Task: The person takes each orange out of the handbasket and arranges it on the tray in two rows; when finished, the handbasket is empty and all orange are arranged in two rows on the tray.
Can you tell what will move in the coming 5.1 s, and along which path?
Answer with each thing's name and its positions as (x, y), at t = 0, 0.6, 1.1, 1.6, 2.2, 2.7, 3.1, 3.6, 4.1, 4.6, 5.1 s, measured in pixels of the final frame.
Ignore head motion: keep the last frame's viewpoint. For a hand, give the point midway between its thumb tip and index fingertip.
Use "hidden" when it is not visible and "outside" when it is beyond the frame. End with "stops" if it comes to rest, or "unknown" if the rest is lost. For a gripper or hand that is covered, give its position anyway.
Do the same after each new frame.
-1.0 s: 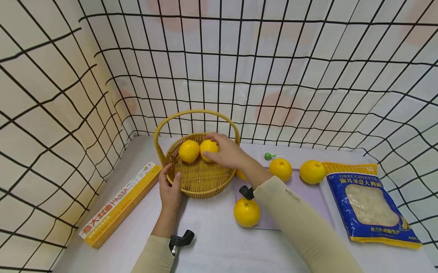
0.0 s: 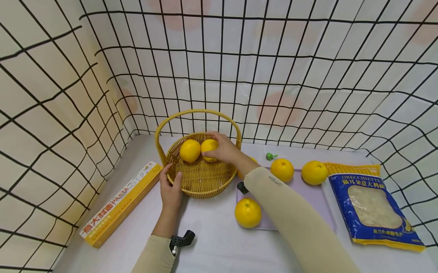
right hand: (208, 143) (208, 144) (209, 146) (209, 147) (210, 147) (210, 147) (211, 147) (211, 147) (209, 145) (206, 144) (204, 151)

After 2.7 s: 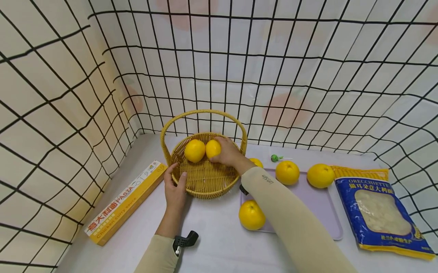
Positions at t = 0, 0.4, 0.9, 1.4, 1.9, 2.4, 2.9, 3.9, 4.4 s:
orange: (214, 150) (214, 151) (215, 150) (214, 149) (209, 147) (208, 153) (216, 158) (243, 164) (258, 168)
right hand: (215, 148) (215, 147) (215, 147) (214, 146) (211, 145) (209, 152) (217, 157) (246, 162) (259, 167)

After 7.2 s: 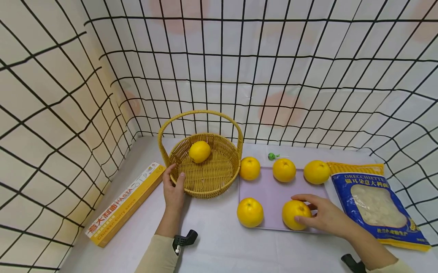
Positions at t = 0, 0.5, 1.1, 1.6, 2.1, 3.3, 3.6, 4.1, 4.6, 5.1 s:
right hand: (294, 207) (294, 208) (294, 208) (295, 201) (293, 187) (252, 168) (241, 165) (227, 155) (217, 148) (210, 146)

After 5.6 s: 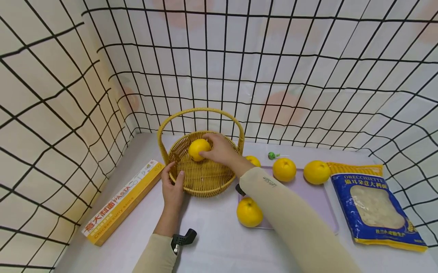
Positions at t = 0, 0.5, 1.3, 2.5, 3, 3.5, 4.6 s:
right hand: (204, 145) (202, 146) (199, 146) (201, 148) (202, 147) (203, 145) (200, 136)

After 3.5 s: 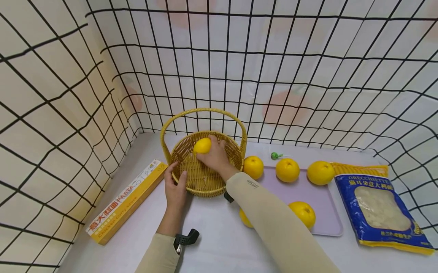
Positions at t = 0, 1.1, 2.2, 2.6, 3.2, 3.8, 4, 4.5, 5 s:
orange: (203, 148) (201, 144) (203, 147) (209, 152) (237, 158) (265, 164) (273, 168) (295, 176) (320, 185)
right hand: (206, 145) (203, 136) (201, 146) (207, 152) (233, 157) (263, 162) (270, 165) (294, 170) (320, 176)

